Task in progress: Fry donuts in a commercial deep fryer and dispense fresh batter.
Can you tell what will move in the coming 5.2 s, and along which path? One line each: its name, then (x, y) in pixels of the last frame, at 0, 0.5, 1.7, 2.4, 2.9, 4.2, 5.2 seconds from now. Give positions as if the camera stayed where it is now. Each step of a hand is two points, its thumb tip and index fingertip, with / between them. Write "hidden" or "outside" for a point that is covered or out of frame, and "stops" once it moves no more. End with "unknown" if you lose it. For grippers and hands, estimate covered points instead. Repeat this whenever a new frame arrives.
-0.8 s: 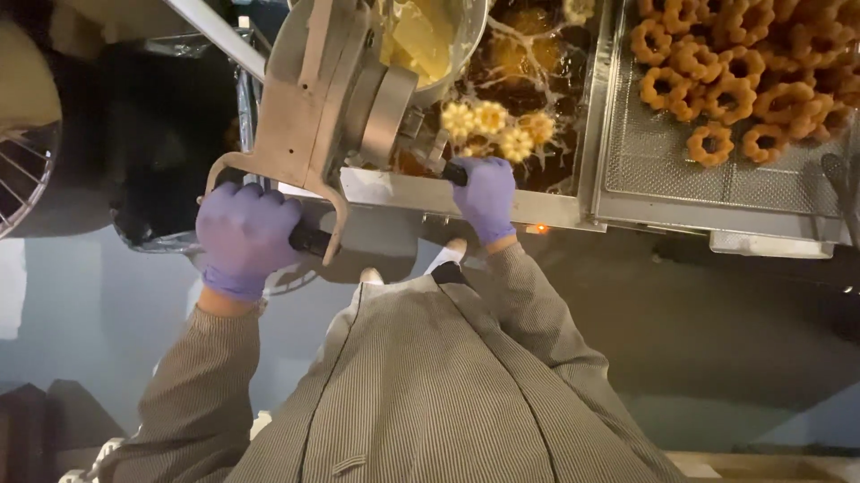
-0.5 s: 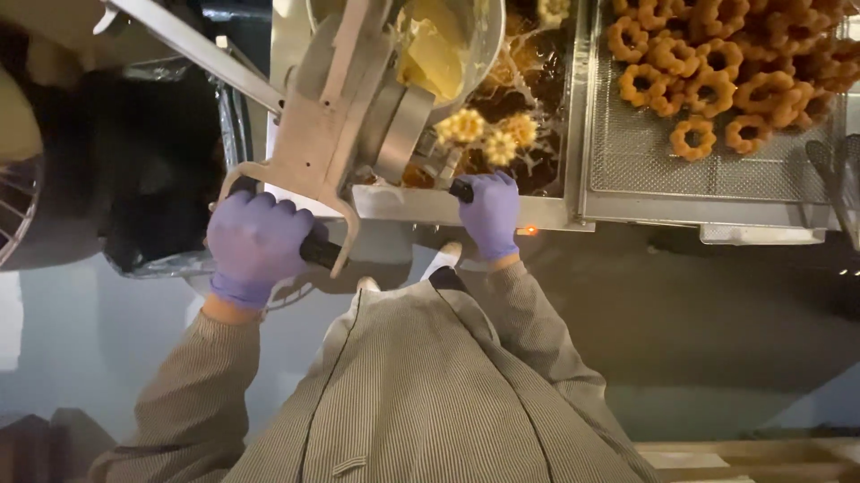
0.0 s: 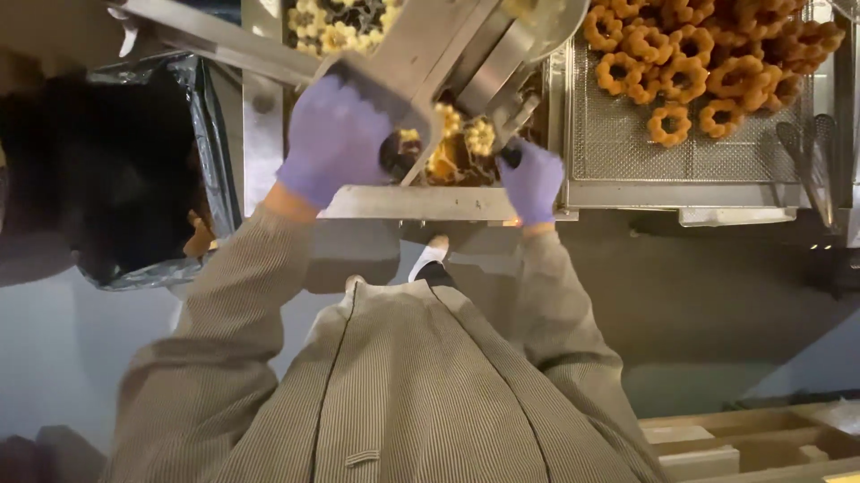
metal hand-crank donut batter dispenser: (464, 47) (524, 29) (496, 1) (546, 28) (541, 23) (351, 89) (381, 105)
left hand: (392, 153)/(376, 130) (428, 101)/(425, 91) (404, 79)/(398, 55) (412, 55)/(411, 33) (425, 60)/(428, 27) (289, 217)/(261, 206) (318, 193)/(301, 168)
right hand: (496, 155)/(506, 149) (538, 136)/(548, 130) (554, 137)/(570, 128) (672, 114)/(684, 106) (517, 149)/(525, 150) outside/(596, 26) (634, 97)/(647, 82)

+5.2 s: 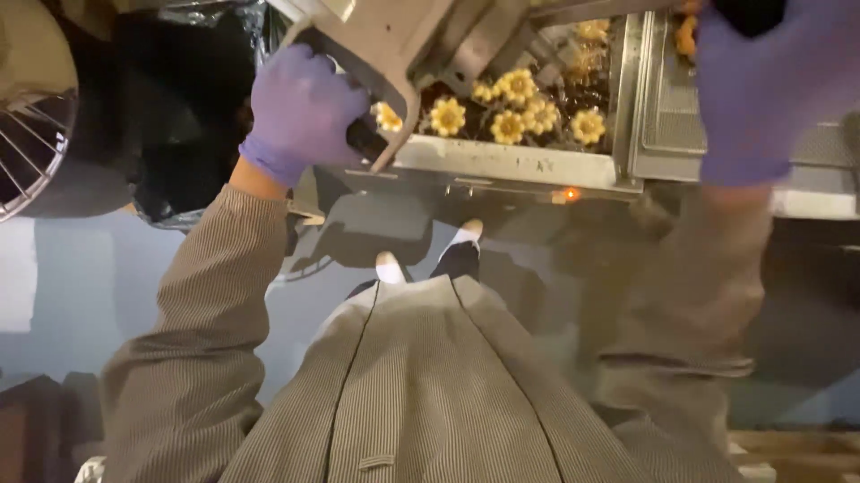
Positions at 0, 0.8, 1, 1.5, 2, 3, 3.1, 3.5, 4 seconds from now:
metal hand-crank donut batter dispenser: (443, 38) (445, 37) (438, 29) outside outside outside outside outside outside
left hand: (369, 132)/(357, 103) (371, 136)/(359, 120) (371, 133)/(355, 113) (428, 64)/(413, 28) (453, 85)/(452, 62) (487, 54)/(485, 29) (490, 59)/(487, 36) (492, 73)/(492, 38) (498, 31)/(493, 8)
right hand: (709, 38)/(724, 23) (507, 136)/(522, 143) (505, 138)/(515, 140) (524, 115)/(540, 116) unknown

